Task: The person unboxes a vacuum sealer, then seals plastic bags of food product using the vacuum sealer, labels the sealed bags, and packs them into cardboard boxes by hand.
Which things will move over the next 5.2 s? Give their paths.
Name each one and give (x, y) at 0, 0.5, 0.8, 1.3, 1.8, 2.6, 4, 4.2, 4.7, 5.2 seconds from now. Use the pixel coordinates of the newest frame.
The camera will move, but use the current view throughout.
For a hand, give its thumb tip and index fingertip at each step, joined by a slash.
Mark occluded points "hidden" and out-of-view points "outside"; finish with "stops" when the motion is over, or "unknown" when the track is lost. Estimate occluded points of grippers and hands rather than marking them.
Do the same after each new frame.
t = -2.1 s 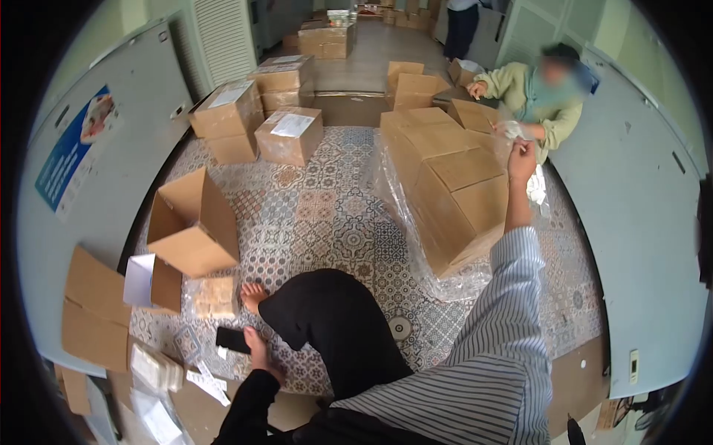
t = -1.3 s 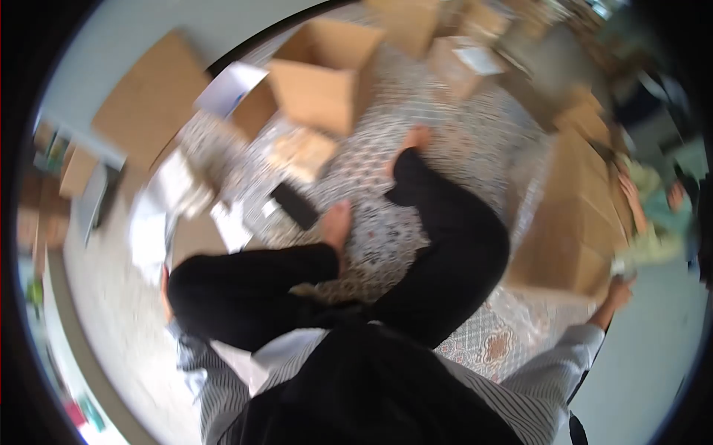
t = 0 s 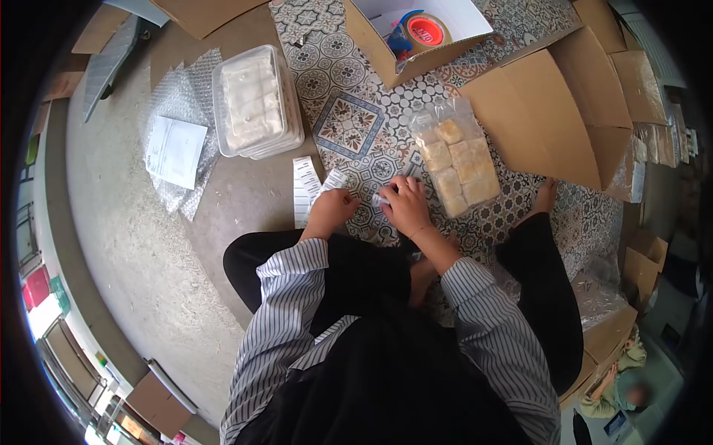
clear bag of pale food squares: hidden hidden hidden hidden hidden hidden hidden hidden (553, 99) (537, 101)
open brown cardboard box: (548, 111) (548, 111) (548, 111) (548, 111) (548, 111) (548, 111) (548, 111) (561, 102) stops
small white label: (380, 200) (386, 185) (380, 188) (381, 189) (396, 191) (471, 127) (468, 132) stops
small square of label backing paper: hidden hidden hidden hidden (376, 190) (361, 169) stops
left hand: (360, 204)/(349, 206) (378, 198)/(380, 193) (376, 196)/(376, 188) (375, 198)/(378, 190) (370, 196)/(370, 186) (459, 160)/(461, 138) (418, 207)/(415, 193) (411, 208)/(410, 194) (514, 168)/(509, 152) (353, 185)/(354, 182)
right hand: (384, 205)/(383, 192) (388, 190)/(398, 174) (384, 190)/(389, 182) (389, 190)/(390, 185) (403, 187)/(400, 185) (479, 124)/(473, 115) (520, 135)/(531, 122) (565, 115)/(570, 101) (558, 113)/(556, 114) (541, 126)/(545, 119)

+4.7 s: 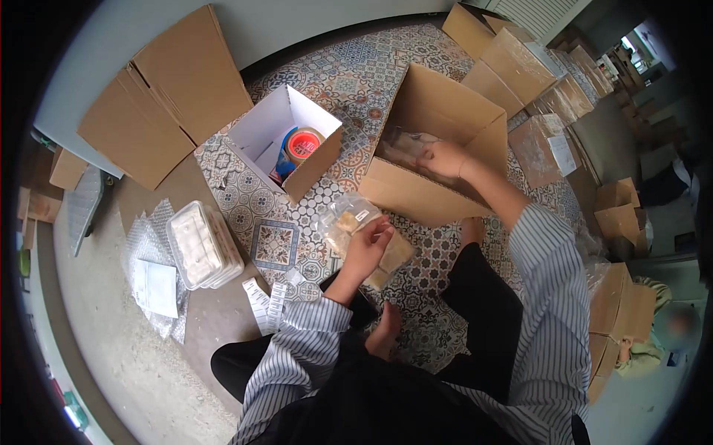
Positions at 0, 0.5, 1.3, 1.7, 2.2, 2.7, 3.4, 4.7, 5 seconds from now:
black smartphone: (356, 305) (356, 305) (366, 318) (366, 313) (189, 370) (240, 391) (244, 397) stops
clear bag of pale food squares: (410, 150) (398, 162) (300, 325) (348, 269) (351, 271) (364, 244) (328, 354) outside outside
left hand: (390, 230)/(388, 218) (286, 291)/(288, 288) (357, 321)/(350, 295) (360, 318)/(368, 297) (205, 375)/(174, 376) (253, 399)/(236, 401) (269, 336)/(240, 321) (282, 382)/(273, 382) (373, 368)/(341, 335)
right hand: (415, 161)/(423, 160) (420, 176)/(422, 168) (366, 271)/(355, 264) (403, 248)/(398, 243) (384, 233)/(389, 224) (381, 189)/(384, 192) (384, 252)/(377, 268) (433, 364)/(410, 382) (325, 360)/(330, 350)

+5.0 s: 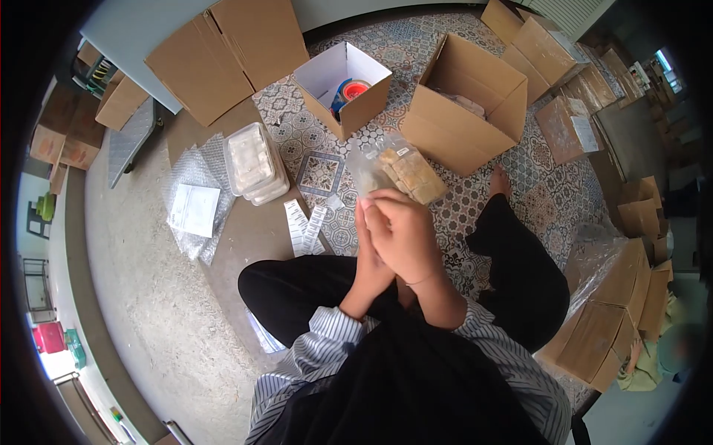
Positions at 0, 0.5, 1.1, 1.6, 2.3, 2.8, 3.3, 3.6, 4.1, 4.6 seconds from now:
clear bag of pale food squares: (371, 178) (387, 217) (357, 209) stops
strip of white labels: (314, 226) (314, 226) (317, 223) (320, 221) (245, 237) stops
strip of white labels: (295, 224) (295, 224) (295, 224) (295, 224) (296, 214) (305, 206) (311, 203) (305, 206) (310, 207) (296, 218)
left hand: (407, 240)/(381, 206) (371, 236)/(364, 227) (322, 217)/(314, 211) (322, 210)/(316, 189) (298, 219)/(291, 220) (300, 203)/(303, 208) (310, 202)/(315, 203) (301, 199)/(305, 199) (307, 202)/(311, 201) (295, 203)/(277, 196)
right hand: (368, 204)/(373, 203) (349, 224)/(352, 210) (341, 208)/(339, 202) (336, 196)/(333, 194) (316, 234)/(316, 225) (323, 221)/(325, 214) (320, 216)/(319, 210) (326, 213)/(327, 205) (320, 224)/(321, 220) (371, 196)/(374, 188)

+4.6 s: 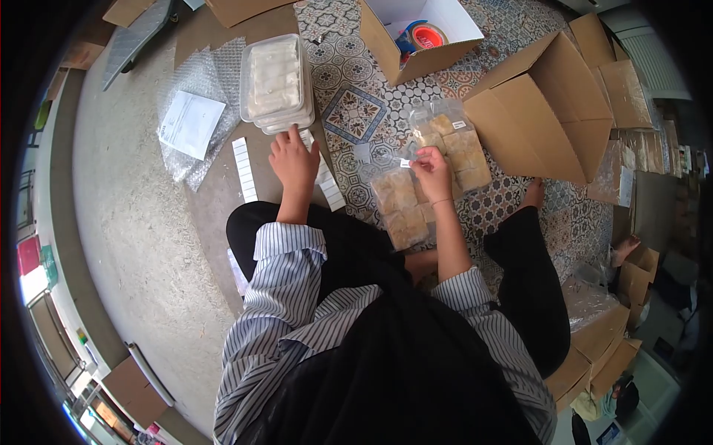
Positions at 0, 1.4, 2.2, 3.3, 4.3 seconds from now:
small white label: (405, 164) (400, 164) (384, 165) hidden hidden
left hand: (317, 145)/(297, 132) (379, 166)/(372, 154) (376, 156)/(374, 156) (375, 166)/(374, 153) (372, 168)/(368, 157)
right hand: (410, 163)/(416, 156) (407, 160)/(408, 161) (390, 162)/(394, 160) (382, 171)/(386, 170) (387, 206)/(407, 181)

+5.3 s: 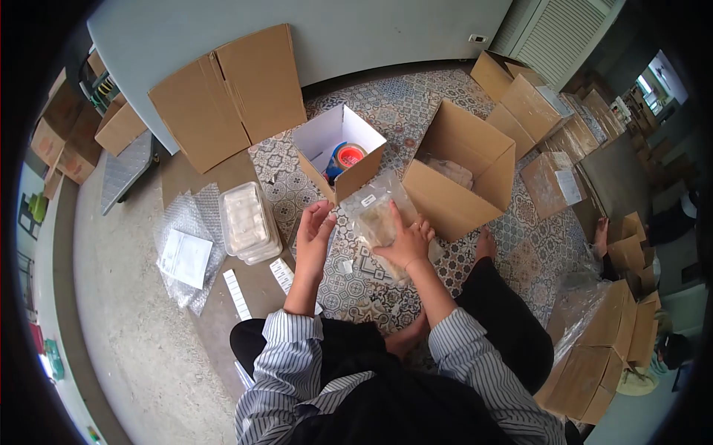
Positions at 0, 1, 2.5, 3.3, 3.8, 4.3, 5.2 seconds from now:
clear bag of pale food squares: (387, 225) (396, 240) stops
clear bag of pale food squares: (448, 172) (442, 182) (354, 285) (357, 292) (355, 287) stops
small white label: (368, 200) (373, 219) stops
left hand: (332, 217)/(328, 204) (319, 251)/(320, 250) (335, 261)/(338, 252) (331, 266)/(330, 274) (287, 250)/(285, 253) (242, 330)/(231, 328) (250, 304)/(242, 303)
right hand: (378, 251)/(394, 202) (446, 192)/(454, 179) (377, 286)/(366, 294) (352, 258)/(351, 255) (430, 252)/(427, 243) (492, 296)/(495, 294) (454, 285)/(450, 278)

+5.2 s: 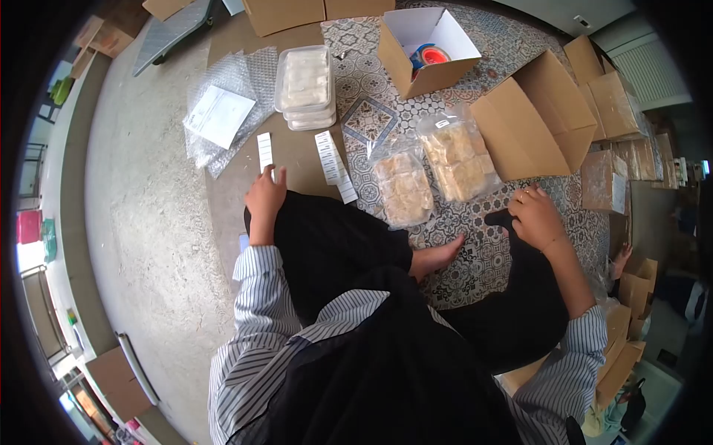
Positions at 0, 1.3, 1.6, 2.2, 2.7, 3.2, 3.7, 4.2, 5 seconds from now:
small white label: hidden (330, 177) (333, 184) (389, 152) (397, 142) (378, 153) (384, 150) (383, 147) (383, 138)
left hand: (283, 170)/(272, 168) (331, 166)/(338, 163) (325, 164)/(327, 162) (388, 155)/(390, 149) (379, 137)/(369, 126) (379, 144)/(377, 150) (380, 157)/(378, 141) (386, 153)/(383, 140) (381, 126)/(377, 114)
right hand: (514, 217)/(513, 209) (337, 180)/(336, 174) (340, 182)/(339, 178) (387, 162)/(394, 133) (403, 139)/(404, 140) (381, 152)/(387, 149) (390, 147)/(397, 141) (387, 201)/(412, 179) (399, 214)/(423, 155)

